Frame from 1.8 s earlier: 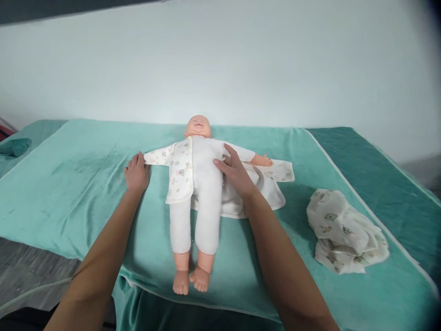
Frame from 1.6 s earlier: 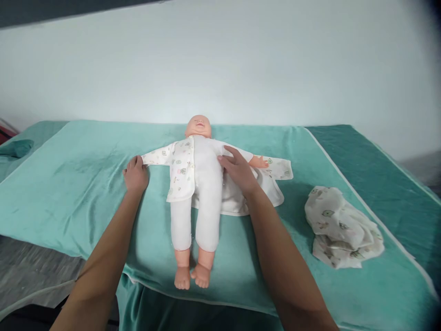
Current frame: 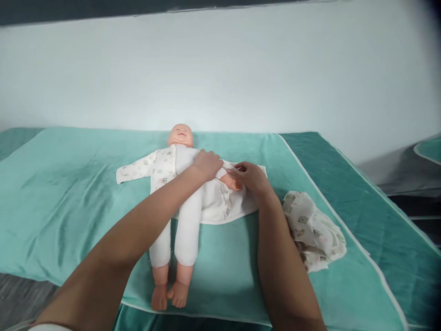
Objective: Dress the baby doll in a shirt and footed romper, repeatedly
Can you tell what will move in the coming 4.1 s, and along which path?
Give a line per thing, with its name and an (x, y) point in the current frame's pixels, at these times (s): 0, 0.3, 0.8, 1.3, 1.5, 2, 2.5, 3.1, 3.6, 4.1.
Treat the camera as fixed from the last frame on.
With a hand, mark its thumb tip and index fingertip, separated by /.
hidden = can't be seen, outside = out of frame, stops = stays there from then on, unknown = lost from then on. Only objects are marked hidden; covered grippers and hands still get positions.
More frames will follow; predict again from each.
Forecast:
baby doll: (181, 177) (175, 171) (176, 170) (175, 193) (175, 193) (175, 193) (175, 193) (175, 193) (175, 192) (181, 178)
white printed baby shirt: (193, 177) (196, 180) (199, 181) (186, 178) (181, 177) (178, 174) (183, 176) (179, 179) (179, 177) (184, 166)
left hand: (212, 169)/(215, 169) (205, 161)/(211, 159) (207, 161)/(211, 152) unknown
right hand: (226, 170)/(234, 172) (242, 160)/(248, 168) (243, 157)/(227, 158) (207, 205)/(194, 173) (197, 196)/(191, 175) (180, 203)/(173, 185) (177, 205)/(175, 204) (206, 177)/(208, 190) (203, 172)/(204, 178) unknown

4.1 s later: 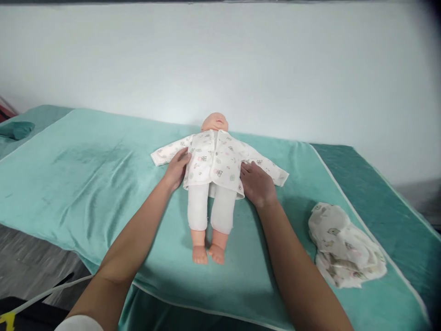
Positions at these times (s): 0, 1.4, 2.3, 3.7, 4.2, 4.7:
white printed baby shirt: (214, 160) (212, 159) (213, 157) (232, 162) (226, 163) (223, 166)
left hand: (192, 153)/(191, 149) (186, 155)/(189, 151) (195, 163)/(181, 174) (189, 172)/(186, 183) (187, 171)/(186, 182) (185, 174)/(185, 182)

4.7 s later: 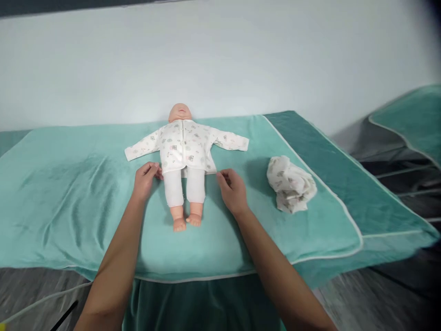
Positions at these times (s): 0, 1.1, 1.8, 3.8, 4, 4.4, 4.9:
white printed baby pants: (291, 184) (189, 202) (153, 175) (159, 190) (173, 191) (165, 187) (174, 184)
left hand: (159, 165)/(161, 172) (183, 202)/(166, 167) (117, 164)/(123, 151) (130, 133)/(144, 137) (156, 153)/(167, 151) (163, 166)/(163, 150) (168, 188)/(172, 169)

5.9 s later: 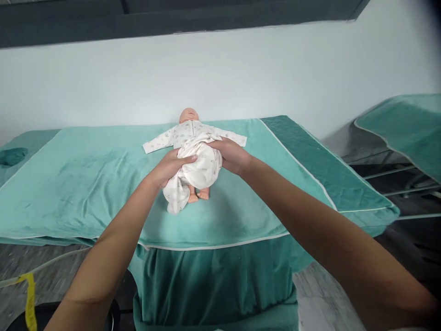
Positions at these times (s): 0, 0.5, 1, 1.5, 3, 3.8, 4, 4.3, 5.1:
white printed baby pants: (195, 168) (197, 193) (200, 195) (203, 189) (203, 185) (199, 171) (199, 172) (194, 174) (193, 177)
left hand: (199, 157)/(198, 152) (207, 180)/(204, 183) (208, 183)/(208, 185) (208, 190)/(215, 180) (211, 176)/(211, 176) (200, 158)/(196, 157) (194, 159)/(190, 160) stops
right hand: (201, 145)/(196, 140) (206, 185)/(204, 186) (213, 186)/(212, 184) (216, 176)/(217, 173) (219, 177)/(215, 169) (216, 154)/(215, 154) (218, 159)/(217, 152) (200, 162)/(200, 161) (195, 161)/(200, 159)

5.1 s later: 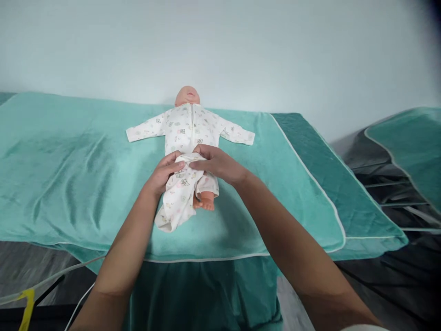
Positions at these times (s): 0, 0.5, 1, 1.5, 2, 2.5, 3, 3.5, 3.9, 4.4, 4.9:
white printed baby pants: (185, 187) (185, 184) (188, 185) (188, 179) (182, 182) (192, 176) (191, 182) (201, 205) (194, 205) (193, 205) (184, 190)
left hand: (185, 163)/(180, 165) (189, 163)/(183, 163) (189, 162)/(183, 162) (195, 165)/(194, 157) (183, 156)/(186, 155) (190, 175)/(191, 165) (187, 170)/(188, 165) (195, 205)/(197, 198) (184, 213)/(184, 216) (183, 216)/(181, 212) (166, 183)/(167, 182)
right hand: (189, 166)/(197, 163) (192, 163)/(188, 160) (187, 166)/(189, 163) (193, 154)/(197, 154) (183, 174)/(181, 169) (187, 156)/(191, 158) (187, 169)/(189, 170) (194, 186)/(193, 183) (196, 191)/(194, 189) (194, 187)/(191, 188) (189, 182)/(188, 182)

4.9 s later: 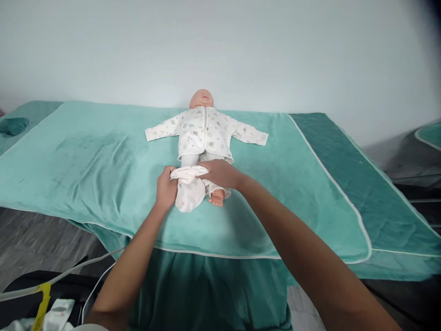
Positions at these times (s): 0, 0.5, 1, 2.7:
white printed baby shirt: (205, 131) (205, 131) (205, 131) (220, 132)
white printed baby pants: (194, 185) (198, 175) (200, 173) (201, 181)
left hand: (177, 176)/(178, 175) (181, 175)/(182, 169) (181, 165)/(180, 166) (152, 137)/(150, 143)
right hand: (198, 176)/(198, 176) (206, 161)/(200, 160) (205, 159)/(203, 161) (260, 137)/(261, 141)

